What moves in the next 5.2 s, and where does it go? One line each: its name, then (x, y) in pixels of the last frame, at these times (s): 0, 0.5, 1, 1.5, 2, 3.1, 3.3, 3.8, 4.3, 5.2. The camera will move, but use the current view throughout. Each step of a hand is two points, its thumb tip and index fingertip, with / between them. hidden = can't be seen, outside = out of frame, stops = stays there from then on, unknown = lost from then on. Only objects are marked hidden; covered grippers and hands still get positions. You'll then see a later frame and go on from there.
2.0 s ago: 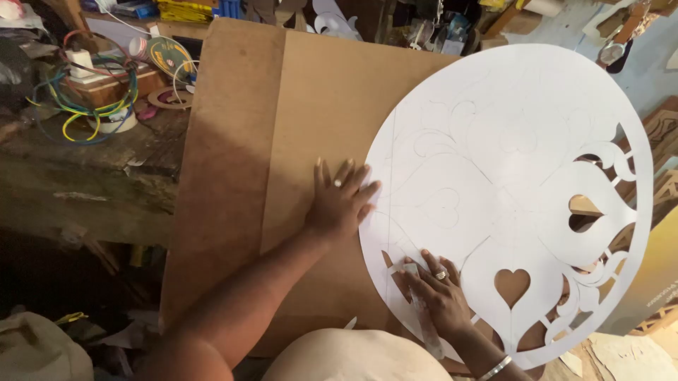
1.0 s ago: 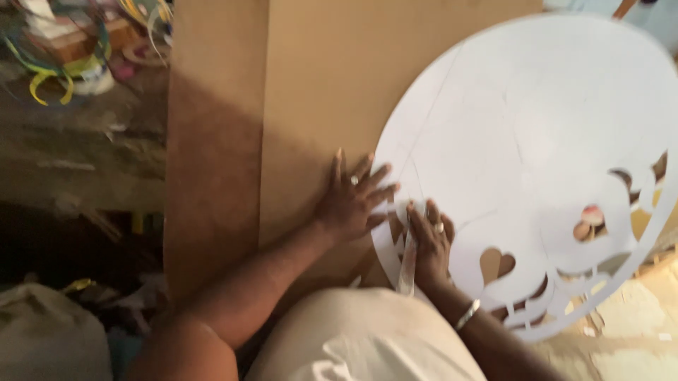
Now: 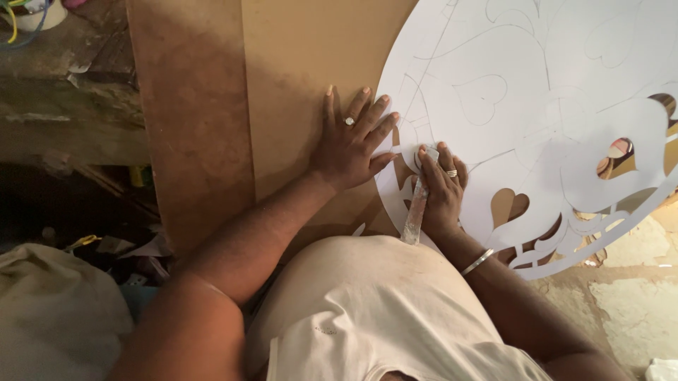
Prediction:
flat metal craft knife: (420, 198) (427, 204) (431, 203) (451, 206) (505, 102) (500, 89) (500, 89) (499, 75) (499, 75) (493, 80)
left hand: (395, 157)/(393, 116) (394, 171)/(412, 131) (407, 176)/(429, 139) (401, 162)/(417, 120) (402, 163)/(416, 108) stops
right hand: (420, 174)/(421, 152) (438, 183)/(438, 162) (442, 184)/(441, 162) (451, 182)/(453, 162) (467, 95)/(448, 91) (460, 97)/(446, 100) (459, 94)/(445, 99) (455, 86)/(447, 91) (456, 89)/(445, 92) (449, 93)/(440, 98)

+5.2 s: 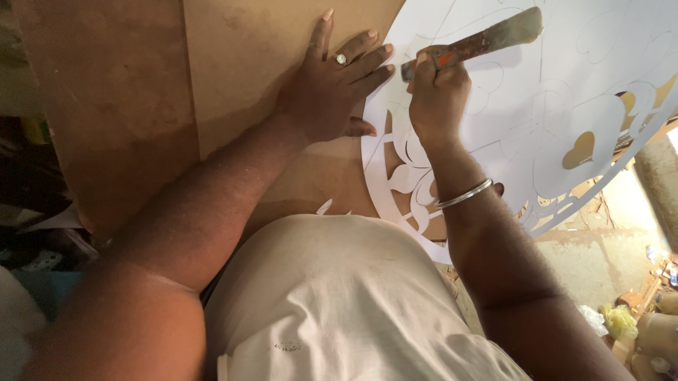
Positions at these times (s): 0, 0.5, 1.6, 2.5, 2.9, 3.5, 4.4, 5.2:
round white paper stencil with heart cutouts: (539, 114) (539, 114) (539, 114) (539, 114) (539, 114) (539, 114) (539, 114) (528, 102)
flat metal craft knife: (474, 47) (466, 55) (456, 70) (475, 66) (479, 56) (471, 56) (482, 112) (475, 119)
left hand: (370, 135)/(388, 70) (367, 135)/(388, 69) (367, 132)/(387, 68) (367, 138)/(388, 74) (370, 140)/(390, 74) (370, 138)/(391, 74) (363, 138)/(369, 72) (380, 77)/(378, 64)
right hand: (427, 59)/(416, 64) (420, 67)/(410, 75) (413, 82)/(403, 90) (427, 77)/(415, 86) (434, 60)/(421, 65) (426, 66)/(416, 74) (441, 105)/(434, 100) (438, 107)/(431, 103)

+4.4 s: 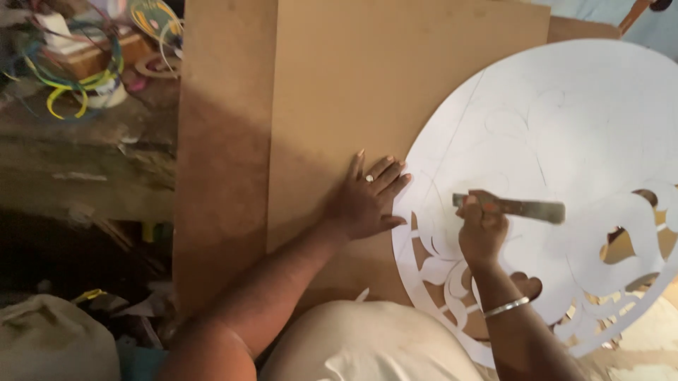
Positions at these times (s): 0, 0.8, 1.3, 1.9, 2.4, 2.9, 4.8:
round white paper stencil with heart cutouts: (549, 203) (544, 199) (536, 198) (539, 197) (539, 197) (544, 208) (500, 184)
flat metal craft knife: (509, 206) (503, 211) (501, 211) (503, 210) (503, 214) (503, 222) (520, 174)
left hand: (402, 226)/(405, 176) (415, 179)/(413, 170) (412, 186)/(418, 179) (430, 219)/(436, 175) (412, 227)/(433, 218) (419, 242)/(421, 233) (421, 242)/(436, 204)
right hand: (470, 200)/(464, 196) (468, 201)/(461, 198) (465, 200)/(457, 198) (467, 199)/(463, 193) (468, 202)/(462, 199) (470, 211)/(465, 204) (485, 162)/(481, 178)

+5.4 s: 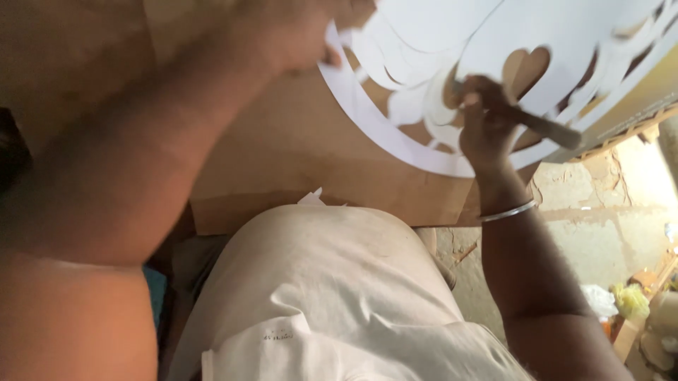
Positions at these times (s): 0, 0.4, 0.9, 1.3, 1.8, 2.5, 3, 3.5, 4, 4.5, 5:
round white paper stencil with heart cutouts: (506, 21) (535, 46) (527, 48) (522, 50) (527, 46) (512, 81) (509, 62) stops
flat metal craft knife: (517, 114) (452, 117) (484, 15) (481, 9) (475, 36) (471, 13) outside outside outside outside outside
left hand: (359, 77)/(380, 16) (365, 14)/outside unknown
right hand: (469, 96)/(468, 85) (399, 110)/(395, 102) (429, 14)/(418, 14) (425, 16)/(413, 22) (421, 31)/(415, 27) (421, 13)/(414, 4) outside outside outside outside outside

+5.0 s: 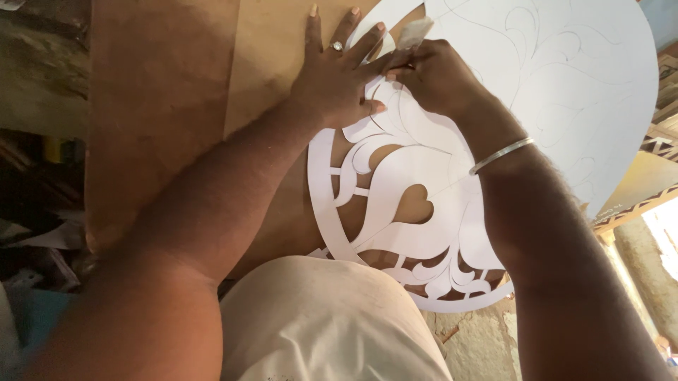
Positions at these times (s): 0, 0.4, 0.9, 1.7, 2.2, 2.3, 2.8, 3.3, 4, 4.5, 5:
round white paper stencil with heart cutouts: (488, 143) (488, 143) (488, 143) (488, 143) (488, 143) (488, 143) (488, 143) (488, 143) (488, 143) (486, 132) (461, 42)
flat metal craft knife: (405, 51) (403, 48) (406, 46) (414, 42) (421, 41) (423, 41) (430, 43) (436, 48) (439, 51) (438, 133) (434, 102)
left hand: (382, 110)/(396, 52) (381, 110)/(392, 53) (380, 110)/(389, 54) (380, 110)/(390, 56) (380, 110)/(390, 57) (380, 110)/(390, 57) (379, 111)/(390, 57) (377, 111)/(388, 57) (374, 112)/(385, 57) (356, 134)/(356, 76) (355, 194)/(352, 150)
right hand: (392, 73)/(391, 76) (390, 73)/(391, 74) (389, 73)/(394, 72) (392, 73)/(400, 76) (395, 72)/(397, 71) (396, 72)/(398, 71) (401, 74)/(405, 78) (400, 77)/(407, 85) (403, 81)/(405, 85) (410, 110)/(411, 105) (410, 83)/(410, 71)

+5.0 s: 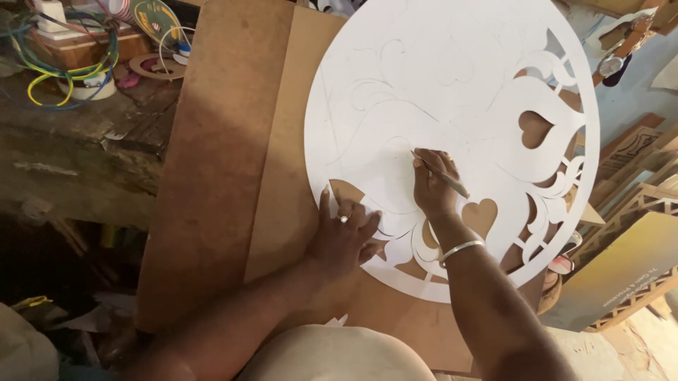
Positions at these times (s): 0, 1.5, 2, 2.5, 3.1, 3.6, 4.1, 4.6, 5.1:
round white paper stencil with heart cutouts: (456, 132) (437, 199) (437, 199) (437, 199) (437, 199) (437, 199) (437, 199) (437, 199) (426, 125)
flat metal craft knife: (441, 175) (436, 195) (424, 191) (427, 191) (427, 191) (424, 194) (424, 194) (433, 204) (463, 230)
left hand: (376, 251)/(374, 214) (383, 236)/(376, 207) (381, 238)/(376, 210) (380, 239)/(378, 209) (380, 239)/(379, 209) (378, 243)/(382, 208) (380, 242)/(383, 208) (376, 244)/(377, 212) (376, 254)/(379, 214)
right hand: (420, 160)/(420, 152) (402, 198)/(398, 200) (399, 196)/(398, 198) (398, 199)/(395, 201) (399, 201)/(396, 202) (398, 205)/(397, 206) (399, 207)/(400, 206) (402, 213)/(402, 212) (437, 213)/(439, 204)

